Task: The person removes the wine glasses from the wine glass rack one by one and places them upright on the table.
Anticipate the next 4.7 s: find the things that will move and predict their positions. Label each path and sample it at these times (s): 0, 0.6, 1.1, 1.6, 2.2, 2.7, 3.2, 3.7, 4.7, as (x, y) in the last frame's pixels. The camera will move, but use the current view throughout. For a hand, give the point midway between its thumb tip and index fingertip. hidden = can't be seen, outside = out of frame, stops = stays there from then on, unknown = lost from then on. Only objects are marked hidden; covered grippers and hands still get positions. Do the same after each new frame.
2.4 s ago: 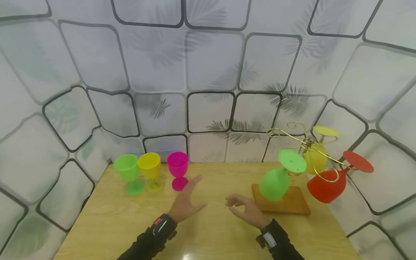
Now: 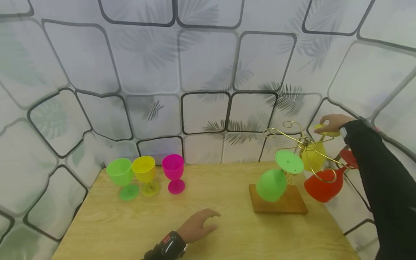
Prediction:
yellow plastic wine glass: (315, 152) (318, 152) (313, 153) (295, 140) (282, 133) (264, 132) (236, 142) (214, 170) (202, 180)
left hand: (219, 219) (219, 220) (219, 220) (214, 219) (206, 216) (206, 217) (209, 220) (210, 223) (202, 210)
right hand: (318, 129) (320, 131) (314, 128) (298, 118) (282, 111) (262, 109) (232, 119) (207, 151) (226, 179)

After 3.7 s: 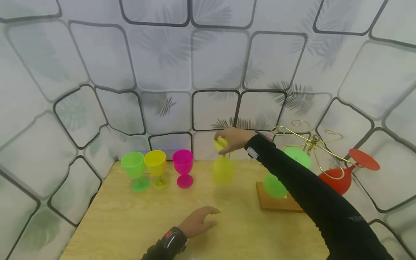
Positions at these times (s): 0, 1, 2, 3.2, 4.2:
yellow plastic wine glass: (223, 165) (212, 175) (213, 186) (208, 164) (202, 164)
left hand: (218, 216) (211, 204) (210, 182) (206, 202) (203, 202)
right hand: (217, 147) (235, 174) (224, 187) (211, 159) (207, 161)

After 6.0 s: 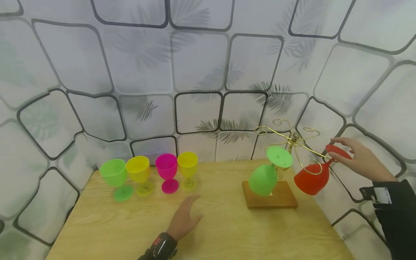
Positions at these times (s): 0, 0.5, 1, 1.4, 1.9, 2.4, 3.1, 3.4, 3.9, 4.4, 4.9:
red plastic wine glass: (317, 175) (317, 175) (322, 174) (322, 167) (319, 164) (326, 167) (314, 158) (318, 157) (337, 170) (322, 184) (280, 188)
right hand: (329, 148) (332, 150) (339, 146) (337, 140) (331, 137) (341, 140) (327, 129) (330, 129) (351, 140) (335, 154) (290, 155)

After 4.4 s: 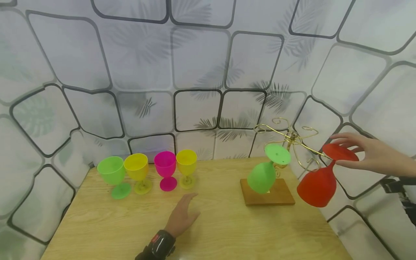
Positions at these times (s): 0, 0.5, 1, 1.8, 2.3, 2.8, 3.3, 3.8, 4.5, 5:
red plastic wine glass: (320, 182) (280, 187) (239, 167) (163, 145) (171, 165) (179, 178) (199, 191) (217, 163) (206, 163) (202, 161)
left hand: (198, 202) (197, 202) (197, 202) (191, 201) (168, 173) (175, 174) (197, 184) (195, 200) (195, 206) (195, 206)
right hand: (334, 152) (290, 153) (237, 134) (191, 124) (203, 171) (201, 182) (197, 185) (217, 161) (207, 160) (203, 160)

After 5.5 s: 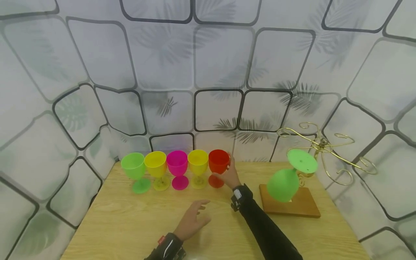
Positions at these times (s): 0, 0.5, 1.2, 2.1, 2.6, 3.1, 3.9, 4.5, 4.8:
red plastic wine glass: (218, 165) (229, 164) stops
green plastic wine glass: (287, 181) (287, 181) (287, 181) (291, 182) (292, 177) (294, 176) (292, 177) (292, 169) (301, 172)
left hand: (210, 209) (213, 211) (247, 190) (310, 160) (310, 148) (311, 147) (309, 146) (311, 141) (319, 145)
right hand: (221, 162) (229, 176) (245, 226) (250, 238) stops

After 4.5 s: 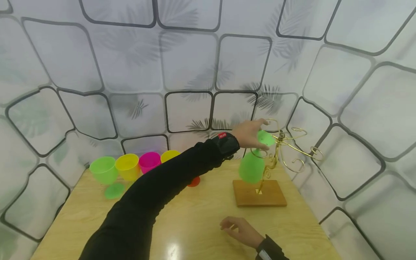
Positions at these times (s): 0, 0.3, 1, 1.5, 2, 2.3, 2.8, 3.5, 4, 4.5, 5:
green plastic wine glass: (254, 162) (262, 164) (275, 178) (250, 185) (211, 201) (197, 208) (198, 210) (210, 175) (215, 178) (208, 184) (204, 189)
left hand: (269, 136) (276, 139) (291, 152) (266, 162) (224, 179) (208, 187) (189, 194) (182, 200) (191, 204) (194, 182) (204, 184)
right hand: (222, 227) (223, 229) (223, 229) (220, 229) (219, 229) (219, 229) (220, 226) (217, 201) (216, 179) (207, 182) (207, 185)

